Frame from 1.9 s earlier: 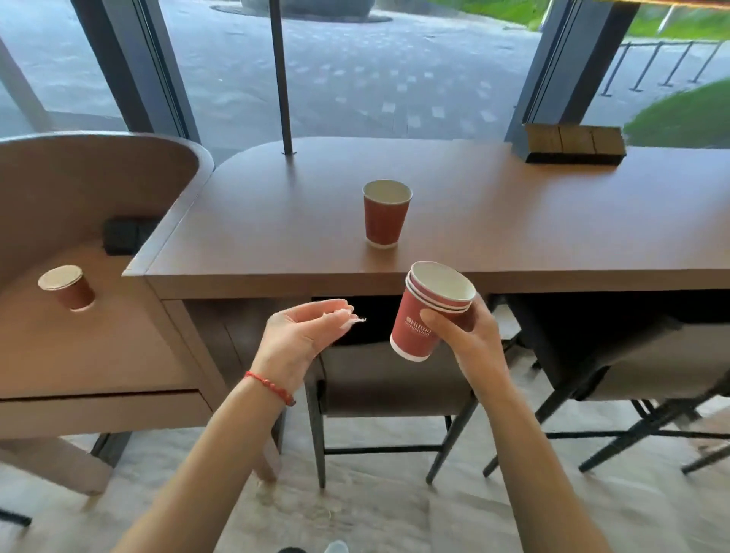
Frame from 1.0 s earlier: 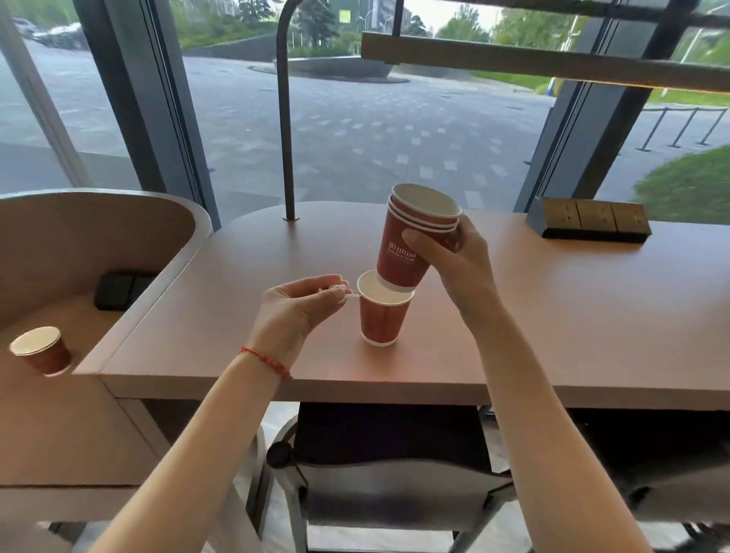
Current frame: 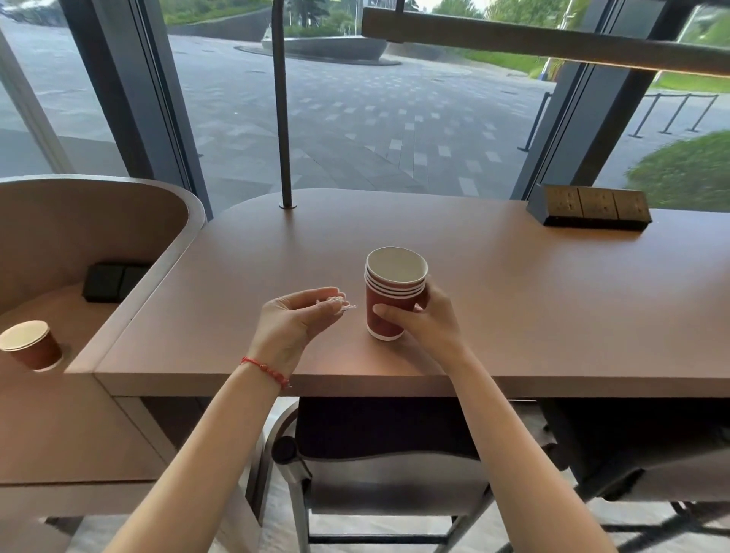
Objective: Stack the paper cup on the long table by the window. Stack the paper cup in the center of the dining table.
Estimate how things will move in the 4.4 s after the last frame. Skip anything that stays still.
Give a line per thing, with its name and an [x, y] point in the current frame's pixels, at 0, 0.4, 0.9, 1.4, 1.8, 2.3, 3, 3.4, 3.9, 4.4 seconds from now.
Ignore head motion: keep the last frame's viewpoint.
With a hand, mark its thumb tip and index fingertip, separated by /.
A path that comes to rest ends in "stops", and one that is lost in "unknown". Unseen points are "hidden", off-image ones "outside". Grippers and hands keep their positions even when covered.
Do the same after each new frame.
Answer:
stack of red paper cups: [395, 285] [443, 305] [635, 406] outside outside outside hidden hidden hidden hidden
small white scrap of trash: [342, 304] [373, 317] [534, 388] outside outside outside outside outside outside outside
left hand: [341, 304]/[338, 294] [370, 316]/[370, 305] [532, 382]/[528, 369] outside outside outside outside outside outside outside
right hand: [375, 311]/[394, 278] [420, 324]/[440, 297] [605, 416]/[636, 383] outside outside outside unknown

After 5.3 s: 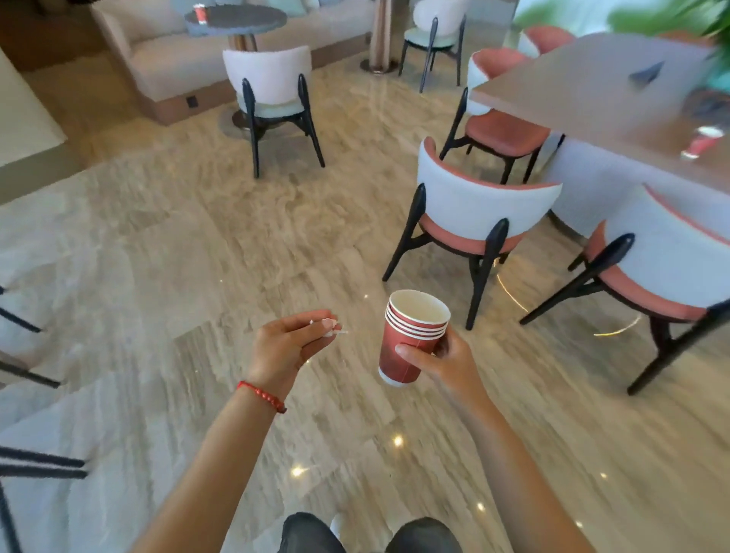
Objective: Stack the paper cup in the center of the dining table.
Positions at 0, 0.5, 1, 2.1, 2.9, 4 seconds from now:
stack of red paper cups: [412, 335] [561, 330] [661, 277] [722, 135] outside outside
small white scrap of trash: [334, 330] [483, 301] [590, 252] [673, 130] [715, 106] [691, 111]
left hand: [329, 323]/[331, 315] [483, 294]/[487, 288] [591, 244]/[595, 240] [676, 125]/[676, 123] [714, 104]/[717, 100] [691, 110]/[693, 107]
right hand: [393, 350]/[412, 316] [536, 337]/[566, 314] [639, 281]/[669, 262] [708, 136]/[727, 129] outside [721, 110]/outside

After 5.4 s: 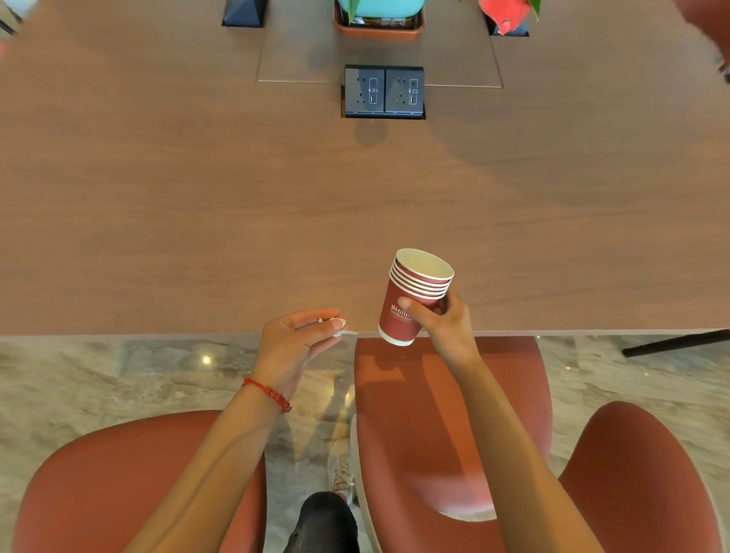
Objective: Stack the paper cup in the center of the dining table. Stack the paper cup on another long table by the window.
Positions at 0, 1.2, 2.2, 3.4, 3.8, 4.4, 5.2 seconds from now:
stack of red paper cups: [415, 294] outside hidden hidden hidden hidden hidden
small white scrap of trash: [341, 330] outside hidden hidden hidden hidden hidden
left hand: [341, 322]/[341, 312] outside unknown
right hand: [399, 303]/[413, 281] outside unknown

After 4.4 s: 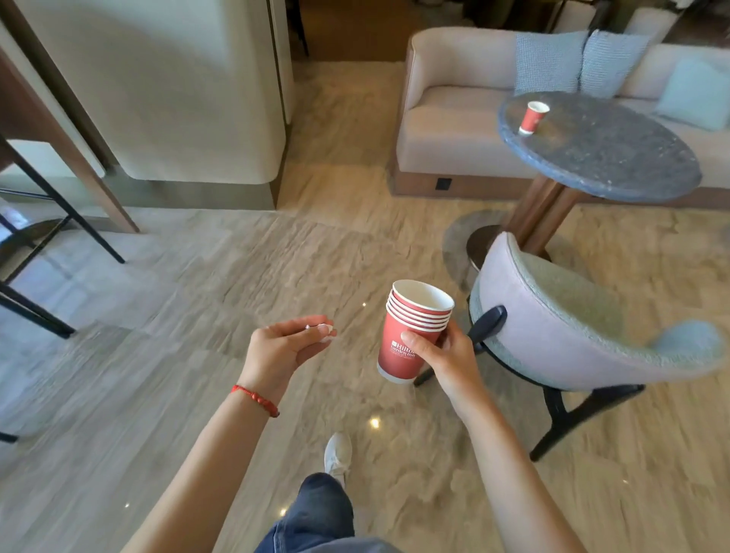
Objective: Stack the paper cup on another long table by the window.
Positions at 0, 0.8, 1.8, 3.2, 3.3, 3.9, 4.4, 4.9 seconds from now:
stack of red paper cups: [413, 330] [323, 162] [145, 192] outside outside outside outside outside
small white scrap of trash: [327, 333] [281, 180] [123, 228] outside outside outside outside outside
left hand: [325, 329]/[325, 323] [280, 178]/[278, 172] [119, 228]/[110, 226] outside outside outside outside outside
right hand: [395, 339]/[410, 314] [316, 171]/[319, 157] [155, 203]/[135, 191] outside outside outside outside outside

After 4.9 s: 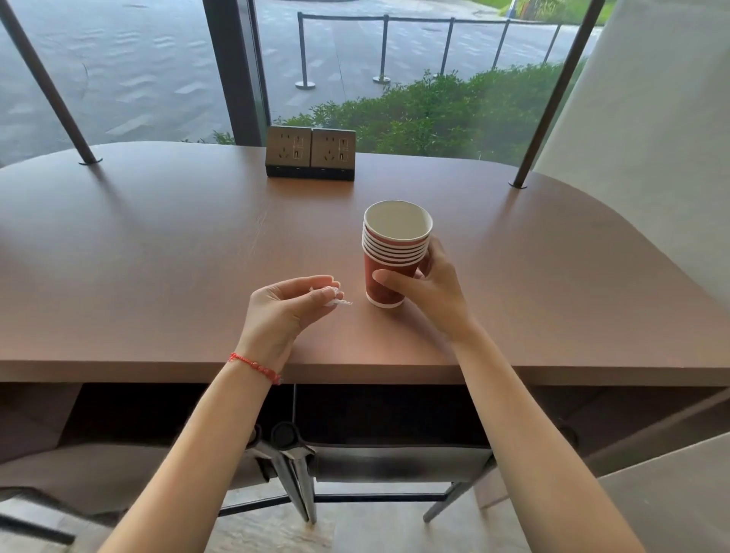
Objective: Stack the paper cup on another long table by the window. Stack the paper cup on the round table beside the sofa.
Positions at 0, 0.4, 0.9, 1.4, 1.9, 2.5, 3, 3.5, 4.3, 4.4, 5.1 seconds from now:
stack of red paper cups: [396, 245] [416, 269] [539, 400] outside hidden hidden hidden hidden hidden hidden hidden
small white scrap of trash: [338, 300] [338, 313] [417, 375] outside outside hidden hidden hidden hidden hidden hidden
left hand: [335, 293]/[332, 281] [337, 305]/[337, 295] [417, 367]/[419, 351] outside outside unknown
right hand: [375, 276]/[400, 237] [394, 288]/[413, 260] [513, 420]/[545, 373] outside unknown

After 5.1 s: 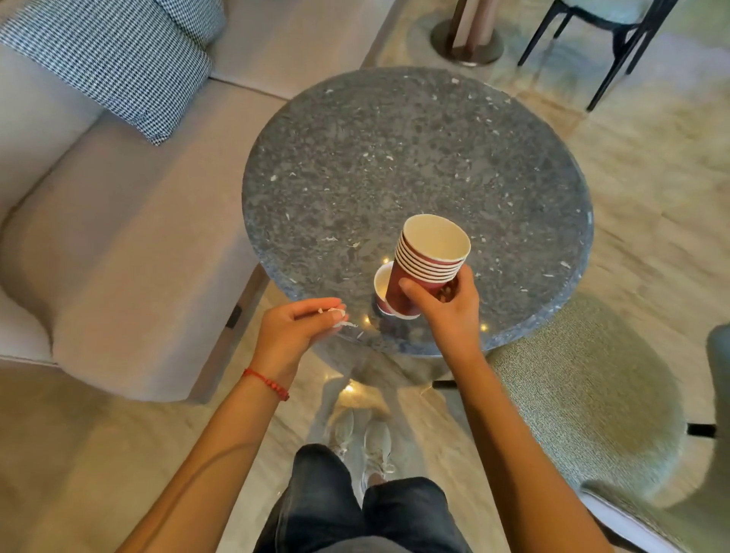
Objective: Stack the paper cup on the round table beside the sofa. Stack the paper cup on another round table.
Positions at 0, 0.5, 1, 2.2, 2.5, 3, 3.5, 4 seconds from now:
stack of red paper cups: [429, 262] [414, 260] [408, 280] [600, 497] outside outside outside outside
small white scrap of trash: [343, 322] [336, 312] [334, 315] [508, 409] outside outside outside outside
left hand: [342, 312]/[341, 300] [336, 304]/[337, 293] [334, 308]/[334, 296] [510, 404]/[520, 396] outside outside outside outside
right hand: [403, 284]/[432, 256] [388, 285]/[423, 257] [380, 306]/[415, 273] [562, 492]/[584, 487] outside outside outside outside

